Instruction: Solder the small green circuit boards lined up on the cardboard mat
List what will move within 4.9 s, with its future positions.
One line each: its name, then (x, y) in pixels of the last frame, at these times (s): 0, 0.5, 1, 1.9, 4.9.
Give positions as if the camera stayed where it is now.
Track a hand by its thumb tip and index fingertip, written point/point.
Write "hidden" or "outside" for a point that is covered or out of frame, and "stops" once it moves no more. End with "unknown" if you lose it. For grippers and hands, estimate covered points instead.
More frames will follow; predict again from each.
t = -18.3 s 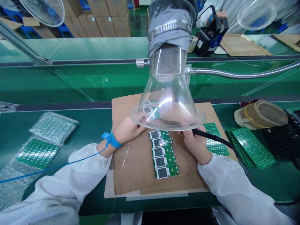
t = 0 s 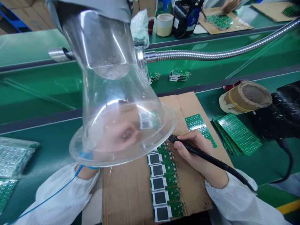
black soldering iron: (192, 149) (196, 148) (193, 147) (194, 145) (239, 128)
thin solder wire: hidden hidden hidden (113, 167) (59, 147)
stack of green circuit boards: (180, 76) (180, 76) (180, 76) (180, 76) (85, 89)
right hand: (174, 141)/(179, 141) (180, 141)/(185, 140) (177, 138)/(183, 140) (179, 136)/(184, 139) (233, 127)/(232, 122)

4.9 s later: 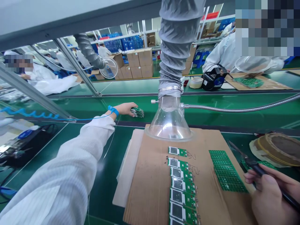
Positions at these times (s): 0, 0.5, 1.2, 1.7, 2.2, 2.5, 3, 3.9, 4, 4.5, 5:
black soldering iron: (262, 173) (262, 174) (259, 177) (261, 181) (233, 164) (212, 160) (209, 159) (209, 158) (208, 158) (211, 159) (212, 159)
thin solder wire: (110, 142) (105, 143) (97, 183) (97, 188) (143, 173) (146, 169) (148, 169) (148, 170) stops
stack of green circuit boards: (137, 112) (131, 113) (124, 137) (123, 140) stops
left hand: (135, 117)/(138, 109) (129, 117)/(129, 111) (124, 144)/(125, 128) (123, 146)/(120, 132) (163, 144)/(160, 150) (166, 138)/(163, 142) (167, 139)/(165, 142) (168, 140)/(166, 143) (168, 140)/(165, 143) (168, 140)/(166, 142) (169, 140)/(167, 142)
right hand: (255, 169)/(255, 166) (254, 174)/(253, 167) (251, 177)/(248, 168) (253, 179)/(252, 171) (218, 155)/(221, 158) (203, 149)/(204, 154) (198, 151)/(199, 155) (198, 150)/(199, 156) (198, 150)/(199, 155) (200, 150)/(202, 157) (202, 150)/(202, 156)

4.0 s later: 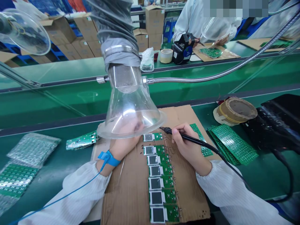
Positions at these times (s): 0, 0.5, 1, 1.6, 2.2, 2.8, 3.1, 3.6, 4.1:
black soldering iron: (182, 135) (184, 135) (185, 135) (278, 139) outside outside stops
thin solder wire: (123, 166) (123, 167) (123, 168) (119, 170) (119, 174) (119, 174) (119, 173) (118, 176) (117, 178)
small green circuit board with display: hidden hidden hidden (152, 124) (151, 125) (150, 131) (154, 135) (155, 139) (154, 144)
small green circuit board with display: (153, 137) (153, 137) (153, 137) (153, 137) (153, 137) (151, 128) (154, 132) (155, 137) (154, 141)
small green circuit board with display: (154, 150) (154, 150) (154, 150) (154, 150) (154, 150) (154, 150) (153, 151) (156, 134) (155, 139)
small green circuit board with display: (158, 160) (158, 160) (158, 160) (158, 160) (158, 160) (158, 160) (158, 160) (157, 157) (155, 136)
small green circuit board with display: (160, 171) (160, 171) (160, 171) (160, 171) (160, 171) (160, 171) (160, 171) (160, 171) (155, 156)
left hand: (142, 125)/(140, 130) (142, 125)/(141, 128) (143, 125)/(142, 128) (139, 123)/(141, 125) (146, 127)/(144, 124) (151, 132)/(151, 126) (152, 134)/(154, 129) (154, 141)/(155, 130) (155, 144)/(155, 130)
right hand: (172, 129)/(174, 133) (175, 128)/(176, 134) (176, 127)/(177, 133) (265, 133)/(255, 124) unknown

